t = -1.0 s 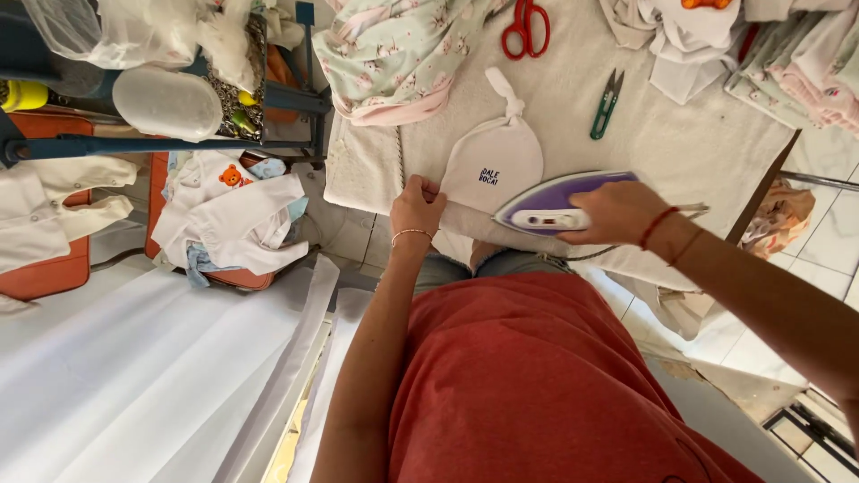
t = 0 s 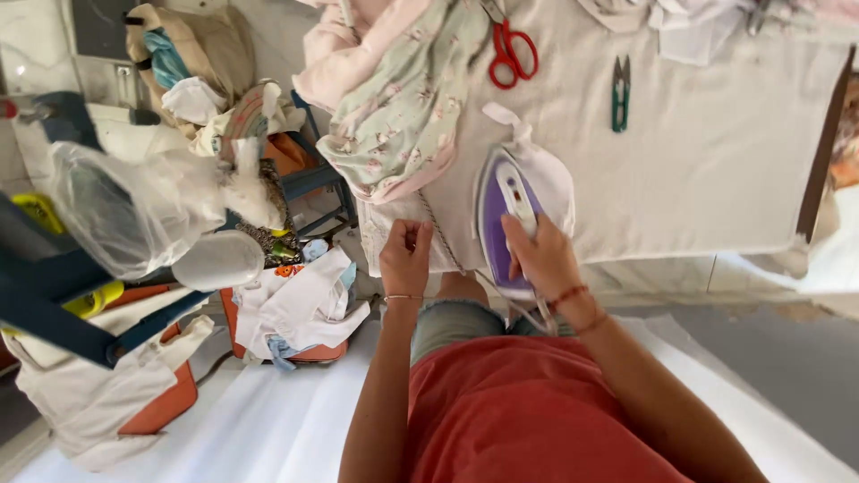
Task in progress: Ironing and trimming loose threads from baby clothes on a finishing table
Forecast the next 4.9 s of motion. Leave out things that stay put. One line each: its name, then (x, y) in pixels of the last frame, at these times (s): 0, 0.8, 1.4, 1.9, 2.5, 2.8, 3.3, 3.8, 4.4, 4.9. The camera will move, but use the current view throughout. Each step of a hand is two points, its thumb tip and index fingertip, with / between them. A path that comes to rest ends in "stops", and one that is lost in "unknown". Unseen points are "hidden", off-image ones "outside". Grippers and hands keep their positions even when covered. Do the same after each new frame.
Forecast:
purple and white iron: (510, 221) (551, 245) (556, 222) (610, 233) (739, 185) (739, 185) (739, 185) (739, 185) (732, 186) (587, 214)
white knotted baby hat: (544, 181) (530, 183) (512, 183) (528, 183) (534, 180) (536, 173) (559, 152) (551, 192) (550, 197) (521, 201)
left hand: (428, 225)/(423, 236) (515, 138)/(515, 126) (532, 132)/(523, 123) (501, 130)/(523, 115) (508, 230)/(490, 215) (497, 222)/(493, 205) (538, 217)/(533, 213) (555, 206)/(553, 183) (497, 185)/(492, 184) (506, 169)/(495, 171)
right hand: (497, 222)/(510, 245) (551, 242)/(551, 267) (552, 223)/(554, 243) (629, 236)/(624, 263) (573, 230)/(593, 215) (600, 194)/(607, 198) (645, 180)/(632, 180) (556, 202)/(549, 176) (757, 194)/(781, 177) (581, 231)/(593, 201)

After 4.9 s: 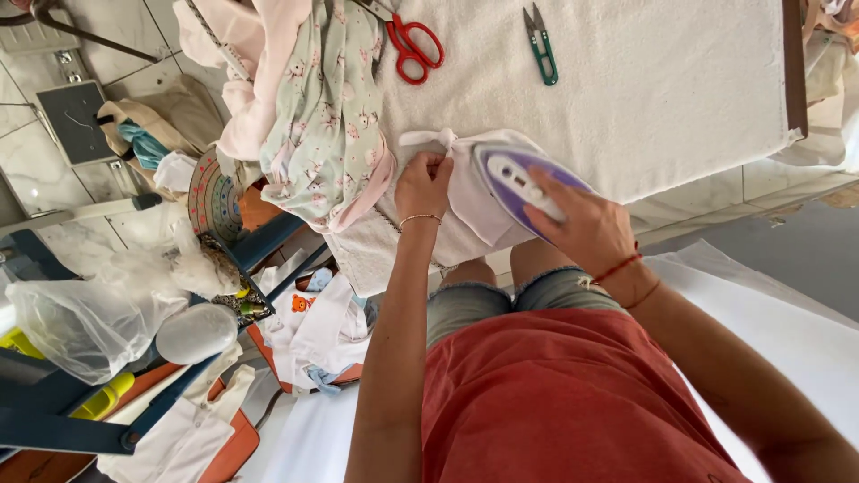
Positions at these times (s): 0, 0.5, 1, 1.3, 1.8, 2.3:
purple and white iron: (533, 189) (520, 200) (503, 207) (514, 224) (662, 243) (667, 138)
white knotted baby hat: (478, 188) (472, 185) (488, 169) (491, 171) (502, 181) (500, 270)
left hand: (452, 161)/(444, 165) (447, 164)/(440, 165) (444, 165)/(437, 167) (446, 164)/(437, 166) (456, 169)/(439, 173) (474, 293)/(451, 264)
right hand: (527, 210)/(531, 176) (518, 220)/(518, 178) (496, 230)/(488, 191) (507, 248)/(501, 209) (646, 244)/(650, 198) (680, 126)/(688, 89)

